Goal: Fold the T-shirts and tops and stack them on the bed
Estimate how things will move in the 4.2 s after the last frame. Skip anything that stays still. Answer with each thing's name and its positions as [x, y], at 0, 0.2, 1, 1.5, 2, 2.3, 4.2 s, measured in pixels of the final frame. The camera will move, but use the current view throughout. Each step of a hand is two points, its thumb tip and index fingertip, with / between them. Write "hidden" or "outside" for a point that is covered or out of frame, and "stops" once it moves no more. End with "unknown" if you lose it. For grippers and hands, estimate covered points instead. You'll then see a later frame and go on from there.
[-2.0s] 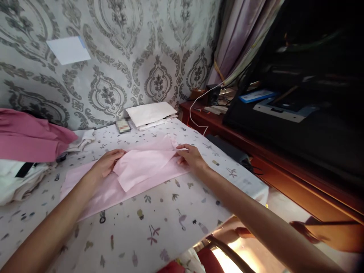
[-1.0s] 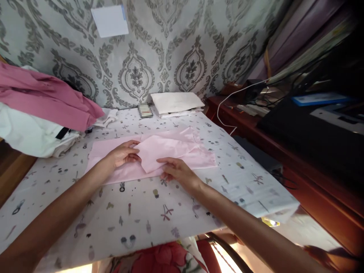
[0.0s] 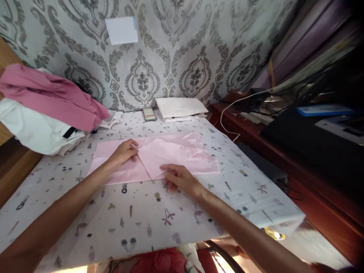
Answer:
light pink T-shirt: [154, 158] [152, 158] [144, 157] [144, 157] [148, 160] stops
left hand: [137, 151]/[138, 147] [139, 149]/[142, 145] [166, 160]/[165, 146] [166, 160]/[167, 146] [144, 158]/[146, 152] [110, 154]/[111, 153] unknown
right hand: [164, 174]/[159, 169] [172, 165]/[165, 161] [189, 166]/[190, 151] [212, 170]/[205, 163] [214, 167]/[214, 168] [214, 165]/[216, 169] [224, 168]/[221, 166]

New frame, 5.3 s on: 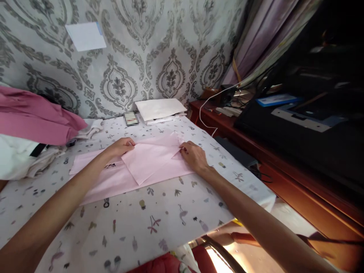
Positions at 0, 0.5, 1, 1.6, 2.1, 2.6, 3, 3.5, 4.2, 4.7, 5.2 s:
light pink T-shirt: [136, 165] [135, 168] [127, 168] [127, 168] [127, 168] [127, 168] [130, 166] [128, 166] [151, 161] [160, 160] [162, 159]
left hand: [135, 149]/[135, 147] [130, 149]/[132, 148] [168, 159]/[171, 150] [147, 164]/[144, 149] [73, 159]/[74, 158] [84, 178]/[90, 168] [71, 166]/[72, 162] unknown
right hand: [184, 150]/[179, 148] [194, 147]/[189, 143] [190, 156]/[187, 155] [166, 159]/[164, 147] [131, 173]/[131, 158] [64, 232]/[61, 225] [67, 218]/[69, 211] [73, 202]/[68, 198] [150, 169]/[149, 168] [165, 173]/[153, 160] [169, 171]/[157, 161]

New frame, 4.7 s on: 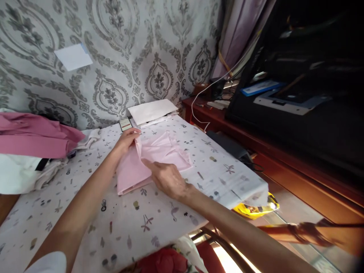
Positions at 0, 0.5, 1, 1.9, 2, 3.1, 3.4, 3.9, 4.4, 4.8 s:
left hand: [141, 136]/[141, 133] [144, 134]/[143, 131] [111, 135]/[109, 133] [138, 144]/[139, 140] [135, 150]/[137, 148] [119, 190]/[125, 188] [115, 196]/[124, 195] [139, 168]/[141, 159] [146, 172]/[147, 160] [148, 198]/[151, 178]
right hand: [154, 172]/[142, 161] [158, 170]/[146, 162] [122, 168]/[116, 169] [156, 164]/[158, 160] [152, 161]/[156, 157] [149, 147]/[153, 146] [150, 147]/[149, 148] [149, 142]/[149, 143] [141, 151]/[139, 146] [144, 155]/[144, 148]

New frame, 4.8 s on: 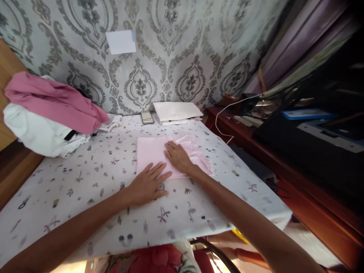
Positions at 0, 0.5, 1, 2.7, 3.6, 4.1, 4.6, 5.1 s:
left hand: [167, 193]/[171, 174] [144, 140]/[146, 135] [144, 136]/[144, 138] [157, 142]/[154, 139] [177, 169]/[173, 153] [170, 161]/[175, 152] [170, 135]/[170, 130] [197, 196]/[197, 177]
right hand: [165, 151]/[164, 145] [155, 146]/[157, 141] [154, 146]/[157, 141] [157, 137]/[143, 141] [176, 145]/[175, 135] [160, 166]/[165, 152] [159, 169]/[164, 155] [186, 148]/[182, 148]

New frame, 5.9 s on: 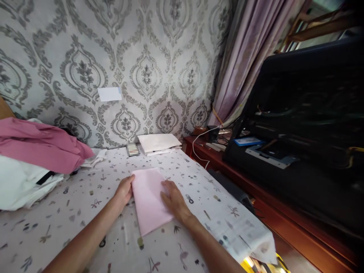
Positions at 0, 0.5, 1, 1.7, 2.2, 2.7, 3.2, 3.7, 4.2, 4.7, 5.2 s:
light pink T-shirt: [152, 199] [149, 198] [147, 193] [153, 181] [157, 136] [156, 138] stops
white collared top: [96, 158] [96, 158] [96, 158] [96, 158] [96, 158] [96, 158] [96, 158] [96, 158] [97, 154] [96, 169] [77, 206]
small white garment: hidden hidden hidden hidden hidden hidden hidden hidden hidden [113, 177] [110, 204]
left hand: [138, 177]/[138, 176] [142, 188]/[146, 170] [135, 172]/[147, 155] [132, 175]/[137, 174] [131, 176]/[136, 176] [132, 177]/[137, 177] [132, 177]/[136, 177] [129, 178]/[135, 179] [101, 161]/[102, 154] [110, 182]/[109, 184] [115, 192]/[113, 207]
right hand: [163, 192]/[160, 182] [163, 179]/[160, 177] unknown

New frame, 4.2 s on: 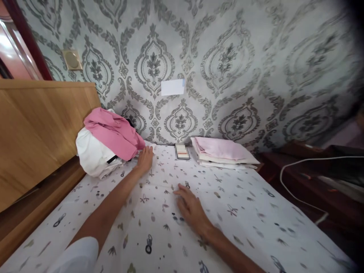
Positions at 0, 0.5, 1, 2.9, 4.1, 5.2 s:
white collared top: [149, 149] [150, 169] [148, 245] [148, 245] [175, 241] [183, 255]
small white garment: hidden [164, 182] [167, 230] [100, 124] [99, 130] [99, 130]
left hand: [151, 158]/[154, 150] [158, 184]/[157, 185] [171, 210]/[164, 223] [110, 139]/[111, 132] [112, 183]/[108, 182] [135, 204]/[134, 201]
right hand: [179, 200]/[174, 193] [175, 203]/[172, 187] [174, 210]/[170, 193] [178, 204]/[174, 199] [240, 197]/[239, 195] [288, 258]/[293, 261]

